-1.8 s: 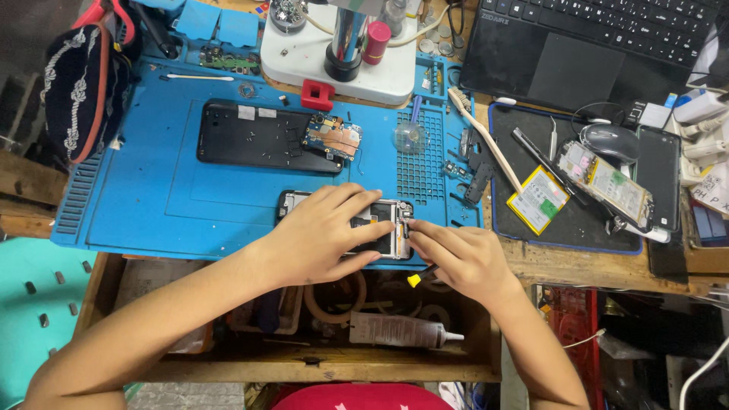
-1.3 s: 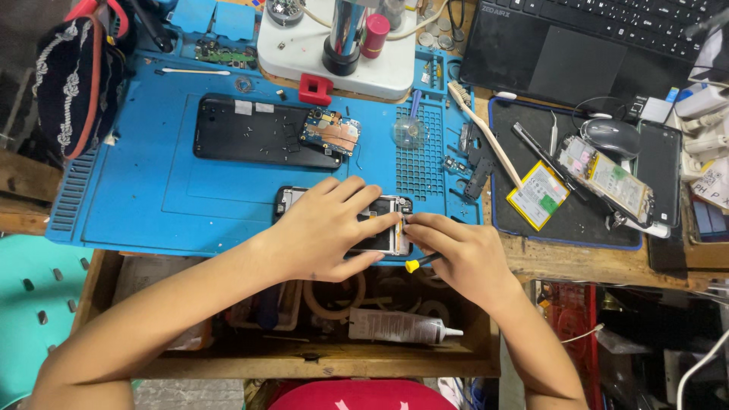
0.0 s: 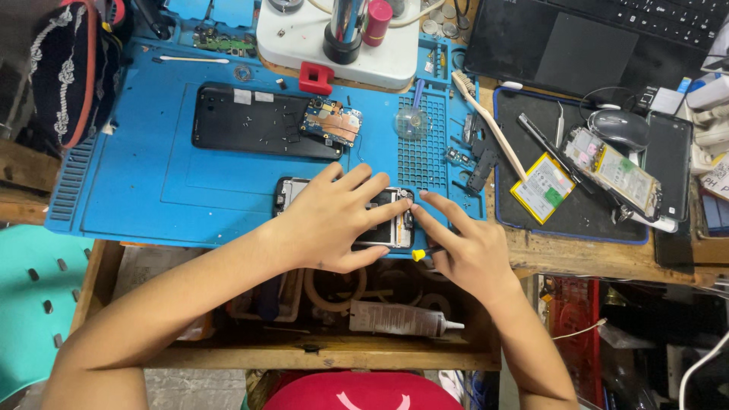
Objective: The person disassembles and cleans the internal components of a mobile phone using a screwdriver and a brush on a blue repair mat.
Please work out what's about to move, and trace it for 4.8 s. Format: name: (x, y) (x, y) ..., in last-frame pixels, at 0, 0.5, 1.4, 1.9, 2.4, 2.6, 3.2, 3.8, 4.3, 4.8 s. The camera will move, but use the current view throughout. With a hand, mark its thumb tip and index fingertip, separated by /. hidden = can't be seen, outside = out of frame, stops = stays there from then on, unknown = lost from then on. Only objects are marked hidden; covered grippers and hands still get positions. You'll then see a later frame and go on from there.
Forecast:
black screwdriver with yellow cap: (429, 252) (437, 246) (450, 232) (445, 237) (443, 224) (443, 226) (445, 218) (447, 202) (445, 192) (447, 209)
left hand: (382, 253)/(405, 198) (361, 256)/(403, 181) (362, 250)/(400, 206) (368, 253)/(399, 208) (368, 253)/(399, 208) (369, 254)/(398, 209) (368, 253)/(400, 208) (370, 253)/(400, 209) (370, 250)/(401, 208) (365, 255)/(386, 210)
right hand: (446, 243)/(416, 208) (448, 241)/(415, 207) (459, 230)/(418, 206) (411, 240)/(418, 201) (410, 229)/(417, 199) (412, 227)/(420, 203) (408, 231)/(416, 193) (409, 232)/(410, 191) (411, 229)/(415, 189) (413, 230)/(418, 196)

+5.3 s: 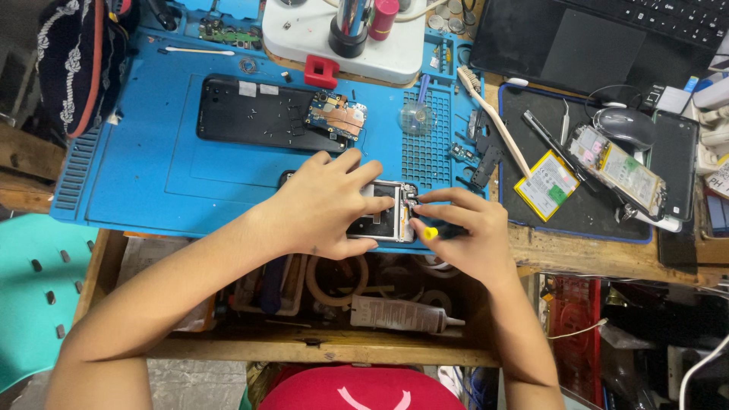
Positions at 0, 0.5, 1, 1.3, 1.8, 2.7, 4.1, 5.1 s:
black screwdriver with yellow cap: (442, 231) (418, 246) (408, 250) (443, 232) (439, 225) (441, 224) (424, 242) (614, 171)
left hand: (365, 250)/(383, 203) (367, 247)/(389, 199) (374, 246)/(403, 195) (373, 245)/(403, 194) (377, 246)/(406, 195) (375, 246)/(404, 194) (388, 250)/(419, 198) (379, 255)/(411, 186)
right hand: (415, 223)/(418, 205) (424, 234)/(417, 215) (427, 235)/(415, 215) (444, 215)/(426, 194) (458, 221)/(417, 191) (410, 218)/(421, 197) (415, 219)/(420, 209) (607, 155)/(615, 138)

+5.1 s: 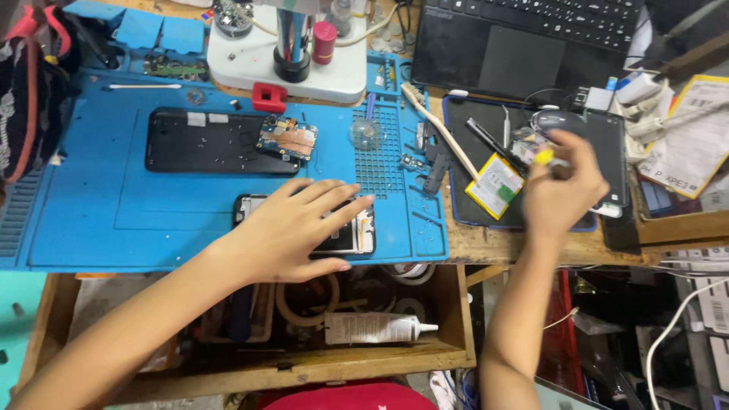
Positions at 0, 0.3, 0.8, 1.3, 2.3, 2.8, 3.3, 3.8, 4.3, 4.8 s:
black screwdriver with yellow cap: (554, 165) (541, 156) (437, 162) (444, 176) (412, 219) (388, 255) (385, 259) (386, 254) (393, 242) (392, 245)
small blue-green circuit board: (412, 164) (412, 164) (411, 160) (411, 174) (372, 204) (363, 210) stops
left hand: (344, 266)/(367, 196) (325, 264)/(342, 193) (310, 261)/(322, 190) (317, 243)/(324, 187) (362, 208)/(362, 191) (355, 211)/(364, 193) (352, 215)/(360, 201) (344, 223)/(353, 215) stops
right hand: (546, 151)/(550, 135) (546, 144)/(557, 122) (416, 175)/(427, 153) (410, 180)/(419, 167) (383, 224)/(386, 198) (393, 235)/(374, 218) (395, 239)/(375, 223) (395, 239)/(375, 223) (395, 241)/(374, 222) (389, 242)/(375, 223)

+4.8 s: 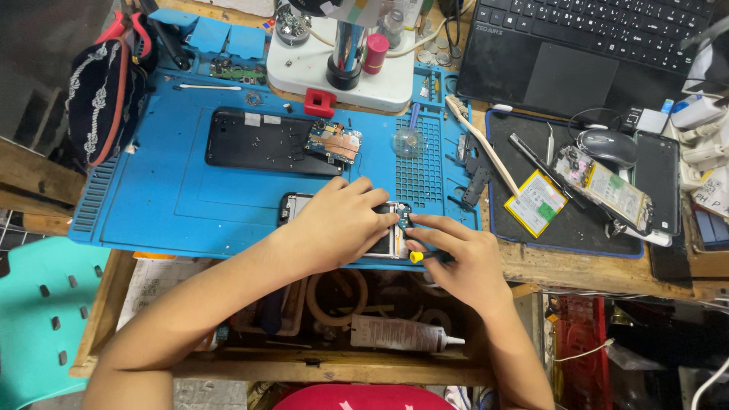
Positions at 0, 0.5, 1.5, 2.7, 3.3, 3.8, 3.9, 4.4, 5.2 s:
black screwdriver with yellow cap: (427, 255) (440, 245) (441, 241) (441, 251) (446, 253) (442, 256) (442, 256) (442, 253) (432, 264)
left hand: (383, 233)/(389, 224) (385, 234)/(392, 221) (385, 240)/(399, 219) (389, 236)/(402, 216) stops
right hand: (424, 252)/(411, 232) (455, 242)/(415, 211) (453, 240)/(415, 212) (447, 250)/(419, 223) (441, 249)/(418, 225) (438, 251)/(418, 229) (440, 253)/(418, 229) (437, 251)/(418, 228) (439, 257)/(412, 231)

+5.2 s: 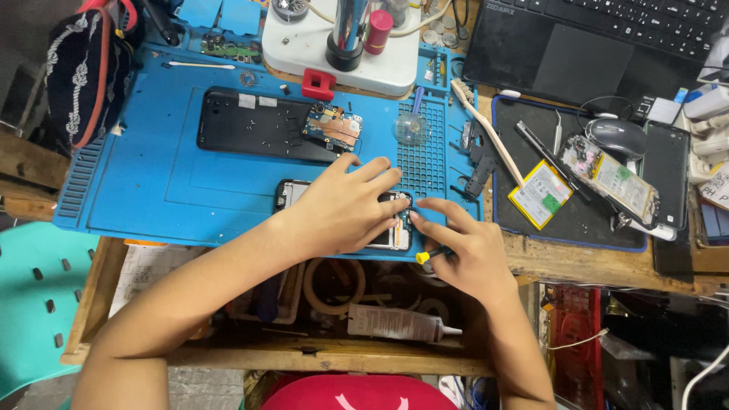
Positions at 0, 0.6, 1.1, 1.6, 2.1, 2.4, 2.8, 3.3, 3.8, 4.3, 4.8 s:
black screwdriver with yellow cap: (433, 254) (440, 252) (428, 219) (423, 234) (418, 224) (423, 214) (415, 190) (410, 192) (412, 188) (409, 189) (422, 199)
left hand: (393, 224)/(400, 200) (392, 221)/(401, 201) (383, 206)/(390, 192) (382, 203)/(384, 189) (356, 181)/(364, 168) (362, 185)/(369, 171) (362, 188)/(369, 173) (363, 188)/(370, 170) (339, 244)/(361, 177) (330, 253)/(346, 189) (333, 250)/(347, 191)
right hand: (440, 247)/(413, 220) (421, 235)/(417, 216) (407, 231)/(418, 213) (413, 228)/(420, 214) (409, 230)/(413, 214) (402, 220)/(406, 197) (404, 219)/(407, 184) (404, 222)/(398, 189) (408, 222)/(400, 185) (404, 232)/(400, 185) (408, 235)/(408, 194)

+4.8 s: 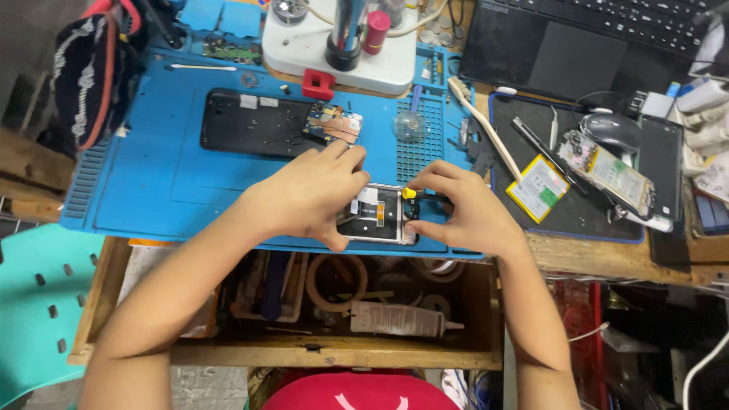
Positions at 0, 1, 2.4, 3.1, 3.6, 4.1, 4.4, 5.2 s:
black screwdriver with yellow cap: (423, 195) (442, 239) (456, 276) (471, 259) (474, 209) (454, 217) (452, 215) (444, 233)
small blue-green circuit board: (411, 208) (417, 214) (438, 230) (434, 217) (436, 194) (419, 204) stops
left hand: (336, 246)/(349, 188) (414, 213)/(420, 203) (421, 244)/(430, 237) (417, 226)/(425, 215) (414, 207)/(421, 185) (404, 220)/(408, 195) stops
right hand: (410, 230)/(409, 190) (408, 228)/(439, 198) (443, 233)/(447, 224) (439, 218)/(444, 210) (440, 205)/(447, 193) (428, 212)/(434, 208) (427, 213)/(433, 207) (417, 223)/(433, 210)

